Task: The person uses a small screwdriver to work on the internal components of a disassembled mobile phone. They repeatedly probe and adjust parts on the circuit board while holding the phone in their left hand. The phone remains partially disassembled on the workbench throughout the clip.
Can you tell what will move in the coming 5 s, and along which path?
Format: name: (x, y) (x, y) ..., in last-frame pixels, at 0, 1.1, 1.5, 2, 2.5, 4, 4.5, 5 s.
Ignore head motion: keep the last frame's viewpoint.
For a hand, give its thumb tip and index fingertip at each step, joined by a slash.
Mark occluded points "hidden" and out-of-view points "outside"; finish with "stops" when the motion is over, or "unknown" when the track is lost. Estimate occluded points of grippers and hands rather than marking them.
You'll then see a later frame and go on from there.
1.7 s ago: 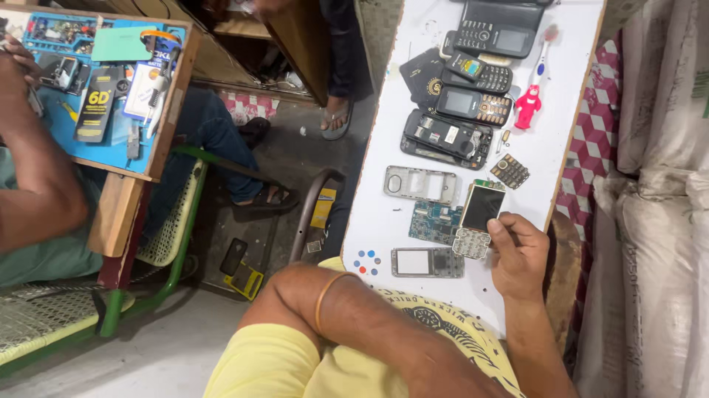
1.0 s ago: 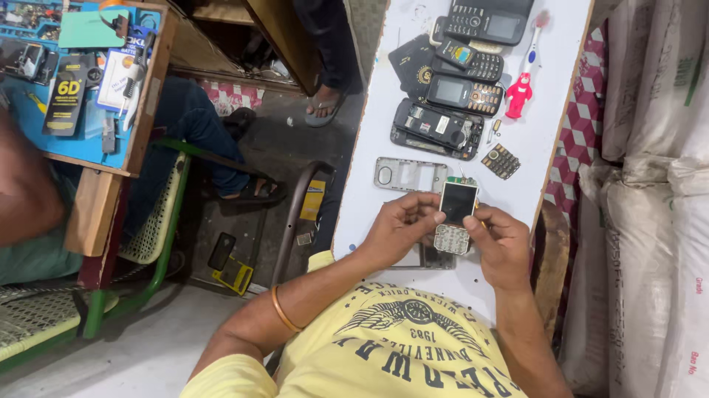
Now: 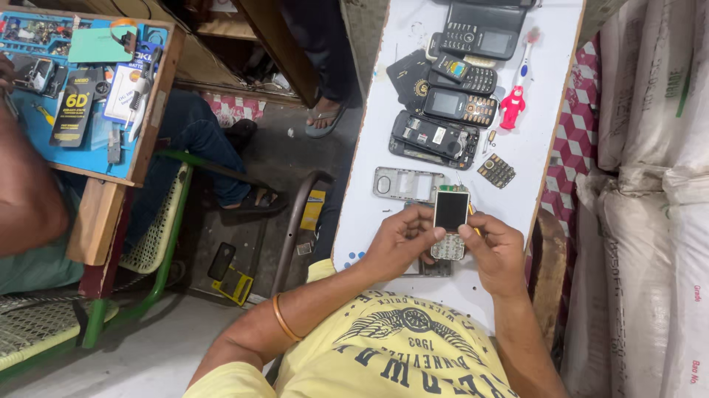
phone circuit board with screen and keypad: (450, 222) (448, 223) (449, 218) (452, 227) (450, 241) (455, 230) (451, 235) (449, 233)
left hand: (439, 233)/(444, 220) (440, 228)/(446, 216) (437, 228)/(443, 207) (441, 234)/(443, 212) (441, 240)/(443, 218) (445, 235)/(451, 229) (445, 236)/(451, 232) (442, 234)/(447, 235)

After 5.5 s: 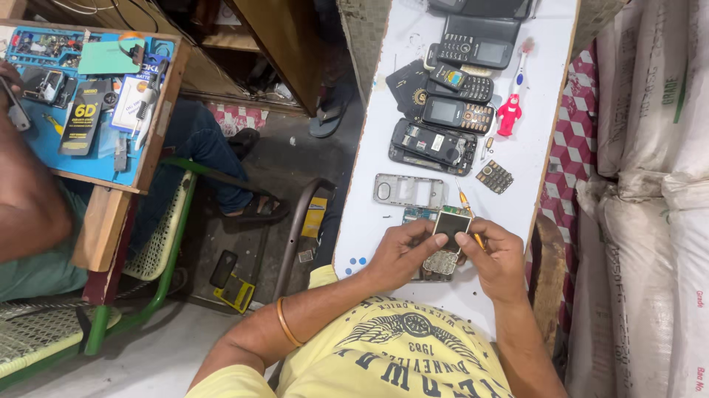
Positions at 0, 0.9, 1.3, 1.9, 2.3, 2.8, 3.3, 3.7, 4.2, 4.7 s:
right hand: (463, 238)/(458, 229) (467, 237)/(462, 232) (460, 241)/(458, 240) (460, 241)/(459, 241) (458, 242)/(456, 237) (463, 238)/(461, 229) (454, 247)/(457, 224) (452, 249)/(457, 224) stops

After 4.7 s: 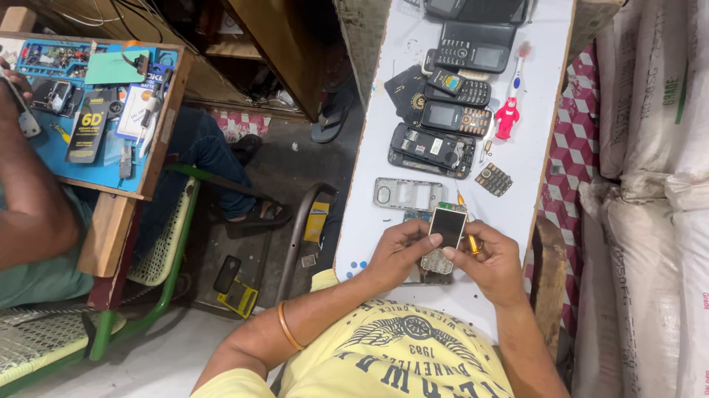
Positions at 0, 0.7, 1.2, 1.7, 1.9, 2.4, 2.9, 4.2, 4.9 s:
phone circuit board with screen and keypad: (444, 238) (449, 242) (452, 238) (450, 238) (451, 234) (450, 222) (445, 222) (447, 220) (437, 224)
left hand: (435, 240)/(437, 244) (440, 244)/(443, 247) (438, 239)/(447, 232) (438, 240)/(444, 225) (435, 236)/(442, 221) (434, 237)/(438, 209) (433, 236)/(436, 223) (434, 233)/(437, 221) (433, 228)/(443, 206)
right hand: (448, 254)/(451, 232) (460, 241)/(457, 238) (474, 232)/(460, 236) (471, 232)/(462, 234) (472, 230)/(463, 229) (467, 233)/(462, 227) (465, 234)/(462, 229) (463, 235)/(462, 231) (445, 247)/(449, 230)

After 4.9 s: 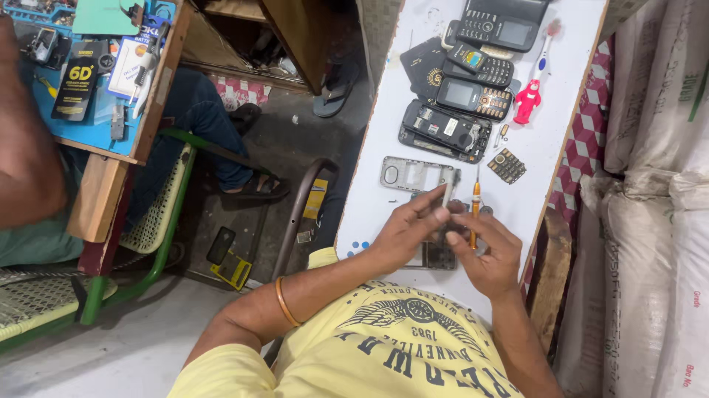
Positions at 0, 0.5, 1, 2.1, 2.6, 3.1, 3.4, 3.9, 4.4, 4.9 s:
phone circuit board with screen and keypad: (445, 210) (419, 194) (422, 201) (428, 203) (436, 202) (433, 201) (436, 205) (449, 207) (441, 207) (440, 207)
small orange screwdriver: (475, 210) (488, 218) (485, 223) (482, 232) (478, 233) (488, 236) (495, 234) (488, 233) (478, 228) (482, 229)
left hand: (441, 213)/(452, 191) (401, 182)/(439, 186) (407, 186)/(445, 193) (412, 187)/(444, 204) (418, 188)/(441, 223) (418, 189)/(445, 220) (421, 190)/(453, 209) (432, 201)/(460, 197) (423, 192)/(447, 200) (421, 191)/(450, 200)
right hand: (452, 234)/(458, 217) (483, 231)/(479, 214) (495, 228)/(484, 214) (473, 225)/(476, 218) (469, 227)/(472, 219) (478, 228)/(481, 220) (487, 225)/(489, 214) (481, 229)/(484, 215) (471, 226)/(473, 211) (474, 226)/(475, 212)

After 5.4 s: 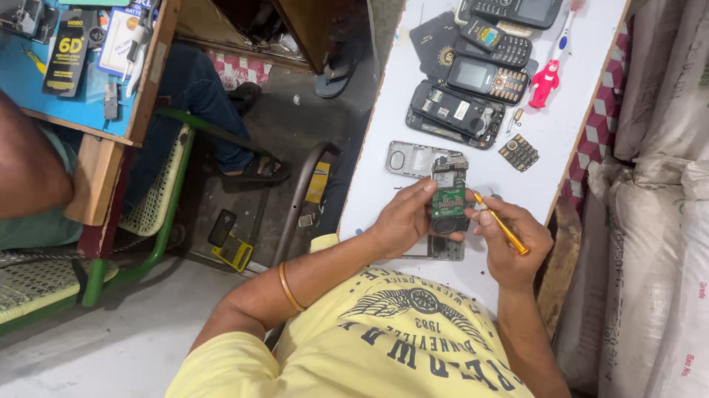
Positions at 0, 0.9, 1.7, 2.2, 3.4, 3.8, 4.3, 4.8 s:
small orange screwdriver: (495, 218) (500, 220) (495, 220) (486, 228) (482, 228) (487, 229) stops
left hand: (430, 179)/(458, 186) (429, 179)/(457, 186) (429, 177)/(458, 189) (432, 178)/(458, 187) (434, 177)/(458, 214) (427, 172)/(457, 208) (431, 177)/(457, 210) (427, 172)/(455, 202)
right hand: (488, 214)/(488, 201) (491, 214)/(491, 203) (489, 217)/(488, 206) (475, 223)/(474, 212) (471, 223)/(469, 211) (479, 224)/(477, 213) (476, 226)/(473, 215) (481, 228)/(480, 219)

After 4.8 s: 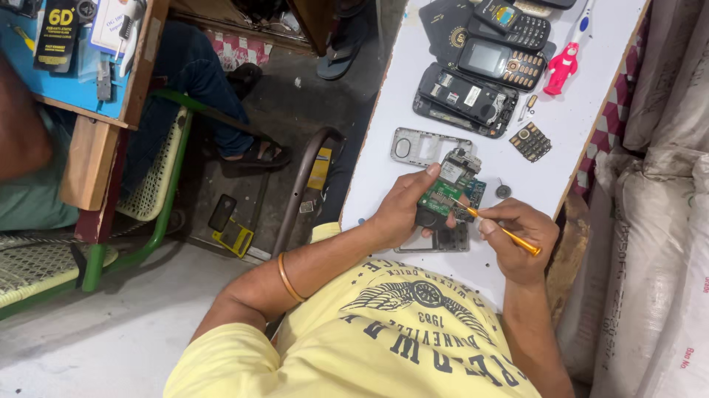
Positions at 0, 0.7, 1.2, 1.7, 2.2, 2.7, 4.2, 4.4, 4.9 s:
phone circuit board with screen and keypad: (445, 190) (437, 185) (447, 187) (446, 182) (455, 198) (484, 208) (477, 228) (479, 228) (448, 186)
small orange screwdriver: (496, 227) (489, 227) (486, 230) (523, 213) (525, 201) (518, 191) (514, 195) stops
left hand: (432, 164)/(460, 195) (424, 159)/(453, 185) (431, 162)/(460, 190) (429, 160)/(458, 177) (450, 190)/(471, 170) (473, 242)/(486, 189) (466, 217)/(473, 221) (469, 220)/(464, 226) (428, 159)/(453, 165)
right hand: (486, 223)/(485, 213) (476, 223)/(475, 212) (476, 226)/(475, 214) (526, 210)/(516, 199) (520, 207)/(514, 194) (495, 220)/(510, 183) (518, 212)/(511, 201) (514, 212)/(507, 200) (492, 220)/(503, 189)

